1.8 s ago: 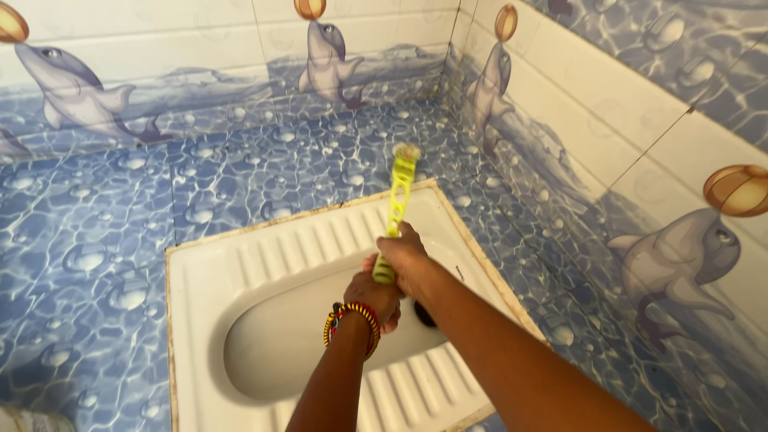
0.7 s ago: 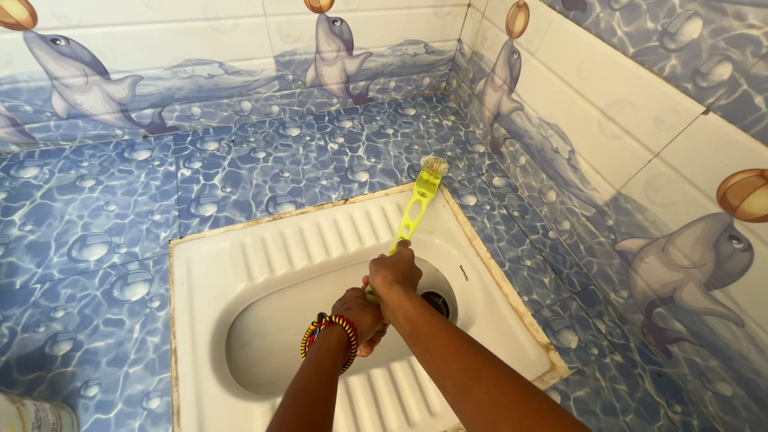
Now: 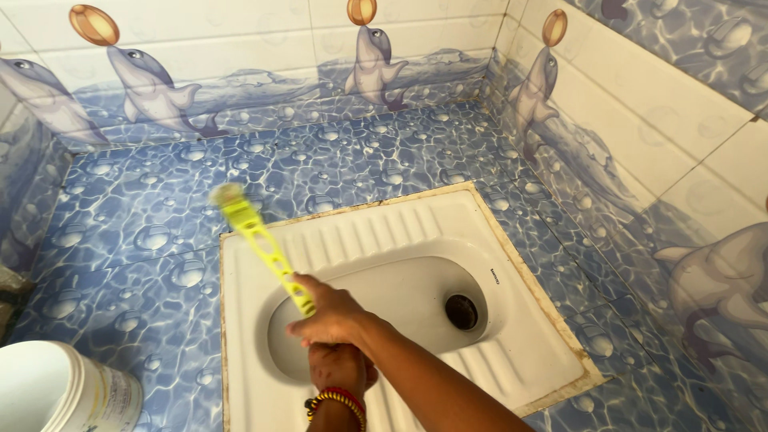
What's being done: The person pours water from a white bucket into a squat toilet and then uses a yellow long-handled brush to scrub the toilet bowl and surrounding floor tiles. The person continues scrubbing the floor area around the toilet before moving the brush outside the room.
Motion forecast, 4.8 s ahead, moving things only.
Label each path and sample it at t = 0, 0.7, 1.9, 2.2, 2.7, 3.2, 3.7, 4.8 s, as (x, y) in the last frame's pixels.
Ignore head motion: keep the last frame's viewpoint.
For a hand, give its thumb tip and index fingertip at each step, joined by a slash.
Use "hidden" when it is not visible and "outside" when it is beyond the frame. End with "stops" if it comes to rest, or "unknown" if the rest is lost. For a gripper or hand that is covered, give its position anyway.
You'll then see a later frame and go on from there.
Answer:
yellow long-handled scrub brush: (277, 264) (447, 238) (532, 299) (547, 339) (515, 288) (534, 346) (525, 311) (554, 399)
left hand: (352, 328)/(349, 333) (410, 310)/(413, 316) (497, 310)/(496, 332) (561, 349)/(562, 370) (524, 299)/(522, 308) (537, 369)/(540, 382) (527, 322)/(526, 335) outside
right hand: (296, 327)/(300, 278) (413, 281)/(445, 256) (540, 356)/(547, 308) (554, 430)/(561, 393) (536, 360)/(535, 359) outside/(546, 426) (533, 400)/(536, 381) outside

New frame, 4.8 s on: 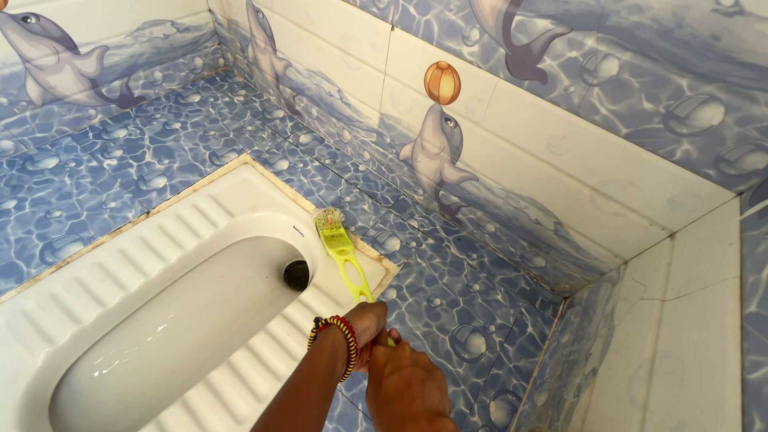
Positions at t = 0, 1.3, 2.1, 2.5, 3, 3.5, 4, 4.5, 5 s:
yellow long-handled scrub brush: (361, 292) (195, 258) (181, 277) (123, 323) (141, 310) (67, 364) (169, 341) (309, 407) outside
left hand: (383, 310)/(390, 318) (208, 266)/(212, 277) (168, 315)/(122, 315) (117, 340)/(82, 353) (105, 365)/(82, 383) (38, 405)/outside (128, 409)/(19, 385) (329, 405)/(289, 362) outside/(298, 431)
right hand: (384, 364)/(388, 367) (221, 309)/(219, 270) (179, 288)/(194, 297) (135, 354)/(144, 321) (136, 326)/(149, 296) (71, 382)/(71, 365) (185, 358)/(207, 343) (343, 429)/(340, 392) outside/(376, 386)

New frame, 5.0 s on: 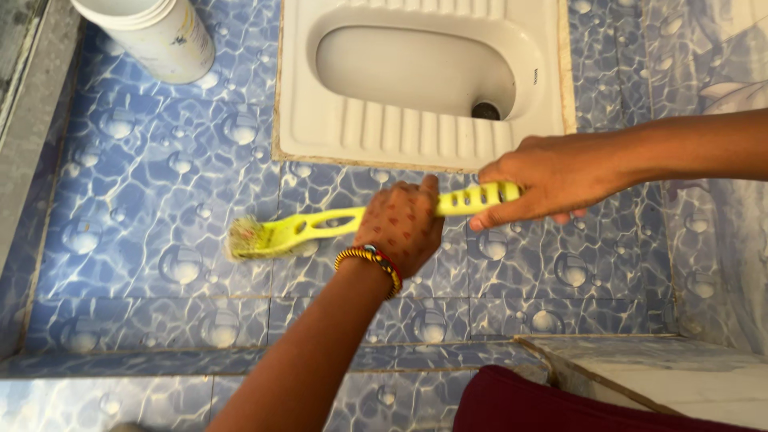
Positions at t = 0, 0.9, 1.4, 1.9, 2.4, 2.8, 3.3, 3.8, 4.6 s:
yellow long-handled scrub brush: (384, 214) (251, 293) (354, 272) (414, 302) (255, 300) (366, 263) (350, 249) (319, 268) (340, 259)
left hand: (434, 210)/(429, 189) (329, 299)/(312, 275) (433, 276)/(411, 256) (500, 297)/(471, 280) (338, 290)/(319, 273) (427, 249)/(426, 237) (407, 242)/(411, 232) (377, 262)/(380, 252) (390, 255)/(398, 236)
right hand: (478, 231)/(507, 214) (331, 309)/(358, 273) (450, 276)/(463, 241) (511, 297)/(526, 265) (355, 297)/(359, 264) (450, 248)/(466, 241) (437, 246)/(430, 228) (404, 271)/(406, 260) (415, 254)/(411, 241)

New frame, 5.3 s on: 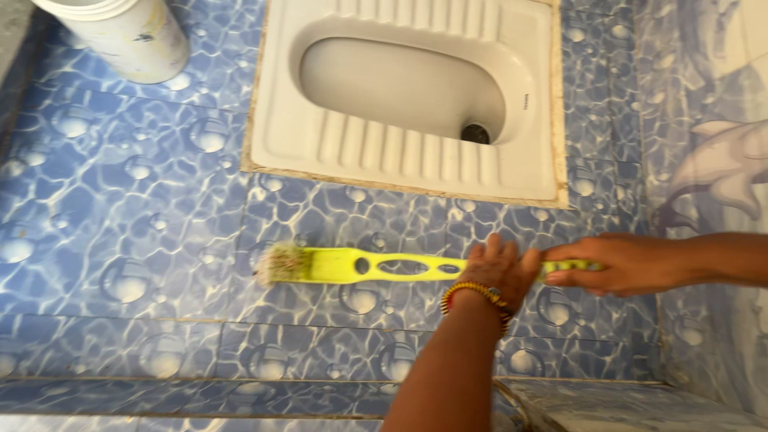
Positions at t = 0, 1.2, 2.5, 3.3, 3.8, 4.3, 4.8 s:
yellow long-handled scrub brush: (454, 269) (453, 256) (401, 252) (178, 239) (315, 247) (174, 241) (171, 218)
left hand: (521, 279)/(527, 259) (514, 280)/(518, 261) (460, 269)/(464, 255) (230, 261)/(252, 240) (366, 269)/(374, 256) (220, 271)/(250, 250) (211, 251)/(246, 227)
right hand: (550, 285)/(534, 262) (545, 280)/(533, 265) (489, 273)/(483, 258) (260, 259)/(266, 238) (391, 269)/(393, 265) (247, 270)/(260, 253) (237, 244)/(261, 237)

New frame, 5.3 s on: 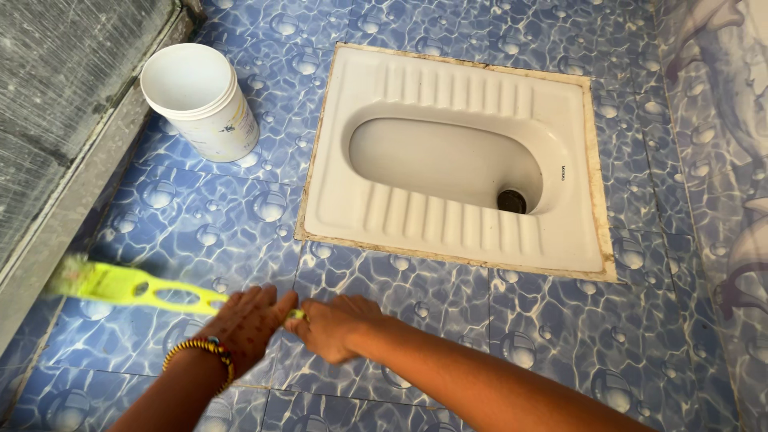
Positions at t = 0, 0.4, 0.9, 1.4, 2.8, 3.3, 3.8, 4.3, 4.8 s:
yellow long-handled scrub brush: (223, 305) (240, 348) (263, 324) (253, 275) (289, 337) (298, 297) (489, 303) (242, 337) (422, 341)
left hand: (255, 330)/(291, 306) (275, 363)/(307, 338) (305, 350)/(329, 320) (291, 312)/(310, 290) (341, 362)/(359, 338) (340, 323)/(360, 302) (554, 326)/(556, 304) (279, 359)/(311, 331) (479, 357)/(488, 334)
right hand: (287, 323)/(308, 315) (314, 362)/(328, 353) (333, 344)/(350, 347) (315, 310)/(332, 314) (365, 354)/(378, 353) (368, 319)/(389, 324) (583, 315)/(586, 314) (311, 351)/(338, 335) (507, 354)/(525, 342)

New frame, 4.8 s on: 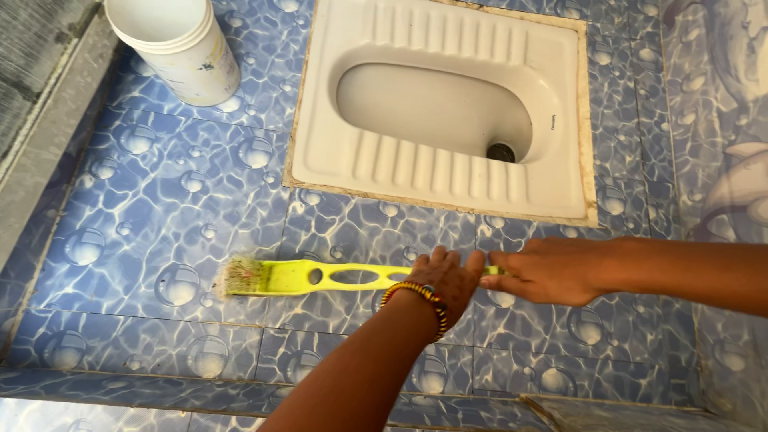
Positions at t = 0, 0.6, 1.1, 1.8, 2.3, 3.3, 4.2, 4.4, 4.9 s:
yellow long-handled scrub brush: (402, 277) (252, 311) (403, 289) (219, 318) (393, 283) (241, 276) (155, 340) (192, 346) (272, 353)
left hand: (457, 290)/(465, 269) (304, 324)/(325, 299) (461, 300)/(466, 280) (267, 339)/(298, 304) (452, 296)/(460, 273) (290, 291)/(315, 262) (211, 355)/(243, 317) (247, 362)/(279, 317) (330, 367)/(356, 323)
right hand: (485, 281)/(501, 273) (328, 317)/(352, 292) (489, 290)/(505, 280) (297, 325)/(324, 294) (469, 295)/(481, 266) (317, 288)/(343, 257) (235, 342)/(274, 310) (273, 343)/(303, 303) (362, 348)/(385, 321)

